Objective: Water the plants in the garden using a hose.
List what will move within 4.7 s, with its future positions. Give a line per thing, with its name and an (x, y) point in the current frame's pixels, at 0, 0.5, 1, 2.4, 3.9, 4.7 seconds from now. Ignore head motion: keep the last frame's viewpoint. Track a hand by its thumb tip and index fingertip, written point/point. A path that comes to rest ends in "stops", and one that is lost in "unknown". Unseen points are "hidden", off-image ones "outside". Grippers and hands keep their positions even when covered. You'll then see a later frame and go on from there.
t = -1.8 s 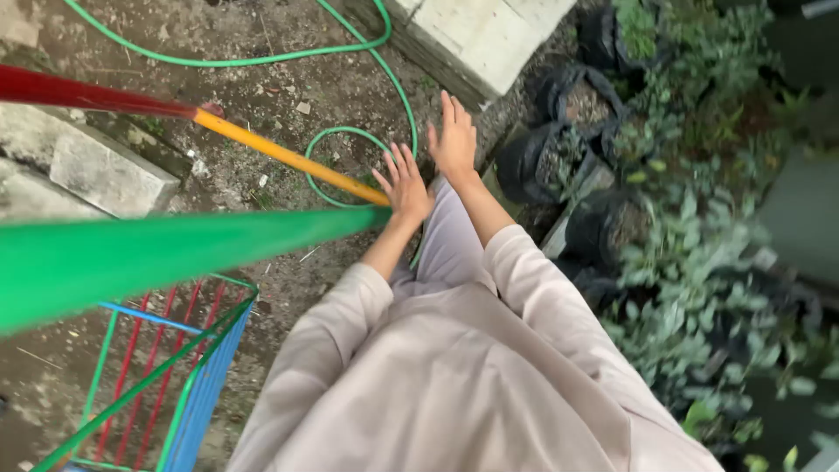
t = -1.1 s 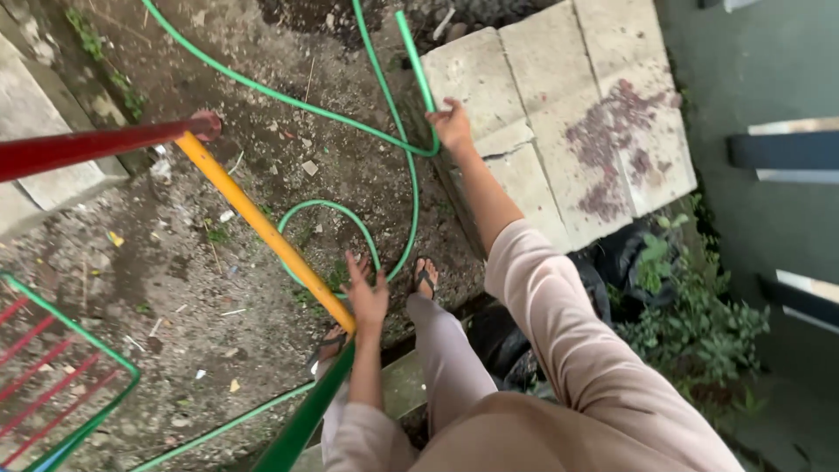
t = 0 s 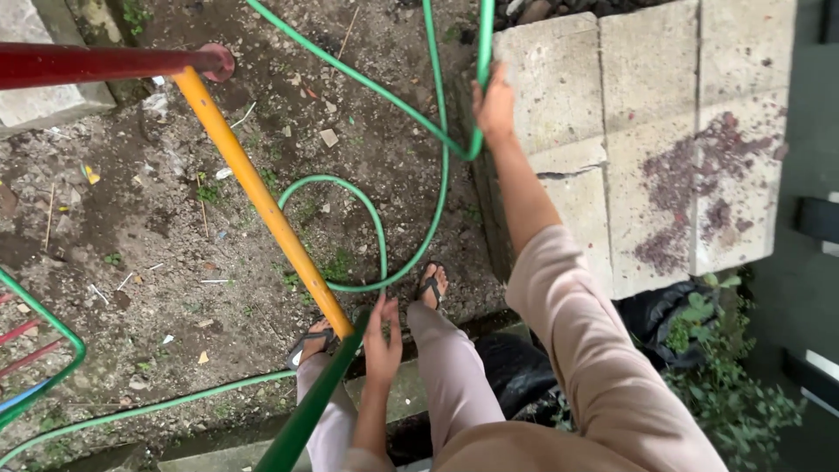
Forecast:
green garden hose: (480, 105) (422, 181) (431, 190) (459, 199) (457, 198) (466, 196)
left hand: (394, 316)/(381, 291) (417, 219)/(411, 207) (407, 251)/(406, 241) (424, 270)/(422, 259) (465, 462)/(450, 423) outside/(457, 457)
right hand: (477, 85)/(495, 62) (438, 163)/(444, 148) (471, 106)/(512, 70) (574, 133)/(546, 164) (650, 161)/(621, 194) (661, 210)/(626, 234)

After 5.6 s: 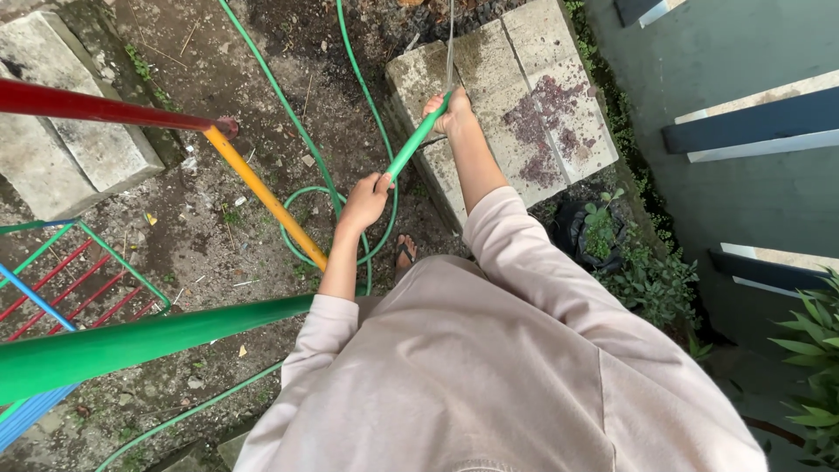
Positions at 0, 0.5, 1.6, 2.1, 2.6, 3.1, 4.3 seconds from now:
green garden hose: (409, 148) (408, 153) (407, 155) (401, 154) (392, 148) (390, 147) (407, 196)
left hand: (387, 175)/(389, 186) (389, 177)/(391, 188) (388, 177)/(390, 188) (383, 178)/(386, 190) (375, 178)/(378, 192) (373, 179)/(379, 192) (373, 214)/(376, 219)
right hand: (465, 84)/(444, 96) (454, 94)/(445, 100) (454, 95)/(446, 102) (440, 92)/(437, 98) (426, 86)/(420, 91) (423, 78)/(415, 85) (478, 149)/(460, 154)

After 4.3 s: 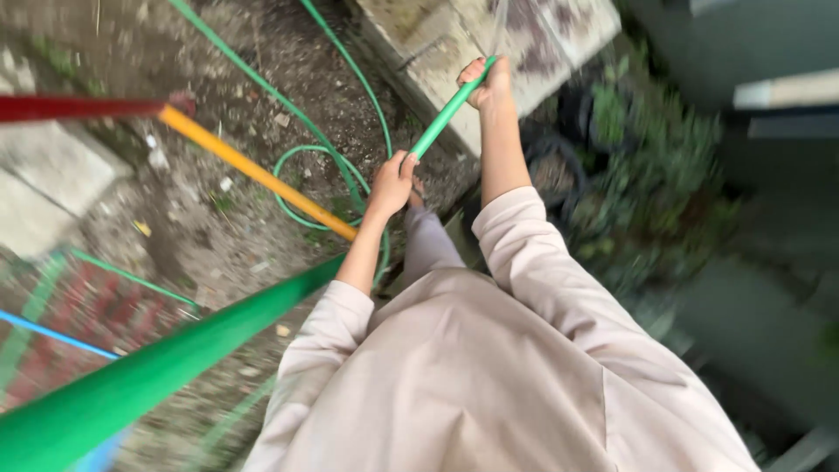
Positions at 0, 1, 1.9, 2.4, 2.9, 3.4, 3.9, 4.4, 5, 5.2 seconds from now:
green garden hose: (438, 125) (447, 293) (415, 266) (434, 280) (451, 296) (424, 340) (455, 306) (444, 286) (438, 301) (438, 301)
left hand: (413, 154)/(414, 160) (419, 303)/(413, 298) (399, 283)/(391, 274) (417, 289)/(410, 281) (450, 304)/(441, 290) (426, 344)/(418, 332) (449, 303)/(443, 295) (440, 298)/(449, 281) (361, 341)/(371, 324) (363, 374)/(371, 351)
right hand: (500, 49)/(483, 60) (521, 273)/(510, 278) (465, 241)/(463, 253) (472, 266)/(471, 270) (470, 288)/(472, 295) (432, 334)/(433, 340) (400, 351)/(396, 327) (348, 360)/(349, 341) (306, 425)/(300, 415) outside

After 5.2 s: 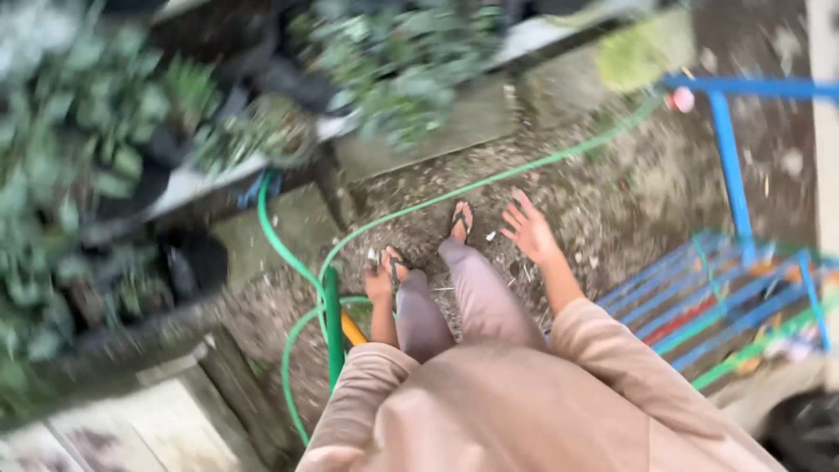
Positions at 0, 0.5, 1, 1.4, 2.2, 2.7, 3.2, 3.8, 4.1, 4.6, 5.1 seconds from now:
left hand: (383, 252)/(367, 258) (561, 152)/(558, 103) (722, 65)/outside outside outside outside outside outside outside outside outside
right hand: (525, 200)/(517, 191) (621, 172)/(652, 148) (801, 70)/outside outside outside outside outside outside outside outside outside

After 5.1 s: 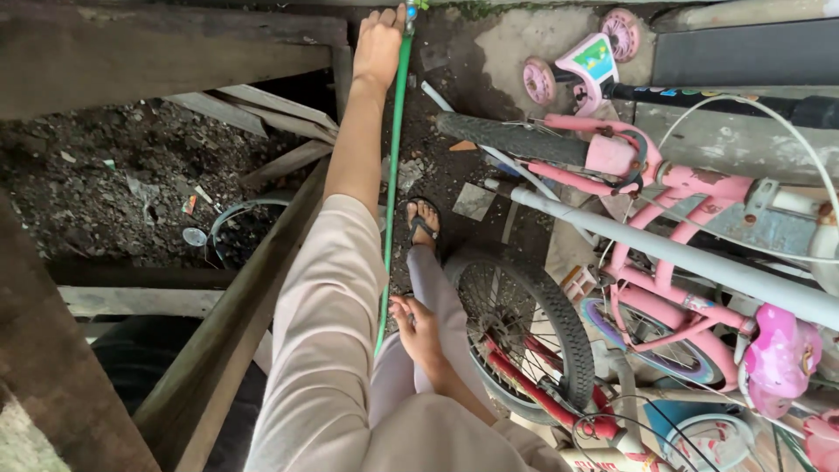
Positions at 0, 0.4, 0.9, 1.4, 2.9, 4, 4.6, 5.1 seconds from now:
metal tap handle: (404, 18) (401, 19) (384, 29) (384, 29) (384, 29) hidden hidden hidden
left hand: (392, 33)/(401, 2) (395, 35)/outside (393, 57)/(365, 8) (427, 284)/(396, 266) outside outside outside outside
right hand: (393, 305)/(394, 297) (391, 302)/(391, 295) (384, 305)/(385, 296) (457, 284)/(459, 267) outside outside outside outside

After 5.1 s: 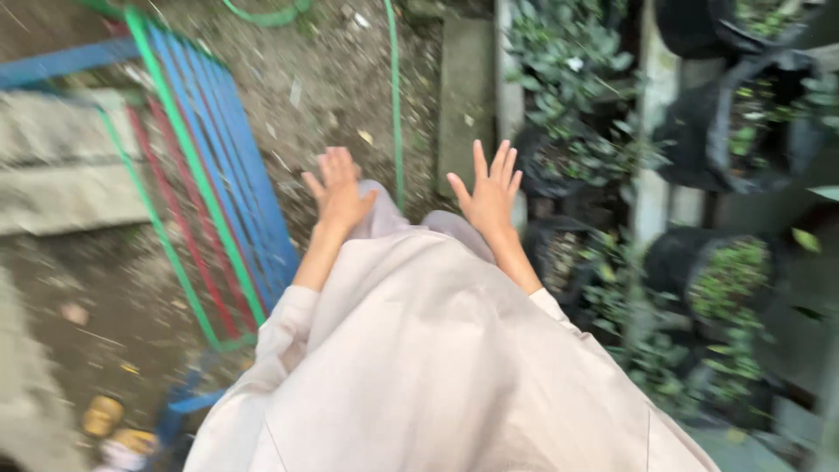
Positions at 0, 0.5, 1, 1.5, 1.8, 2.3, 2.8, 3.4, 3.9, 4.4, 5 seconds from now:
green garden hose: (396, 105) (396, 105) (396, 105) (396, 105) (396, 105) outside outside outside outside outside outside
left hand: (377, 193)/(337, 149) (331, 61)/outside outside outside outside outside outside outside outside outside outside
right hand: (450, 177)/(480, 140) (392, 47)/(428, 14) outside outside outside outside outside outside outside outside outside

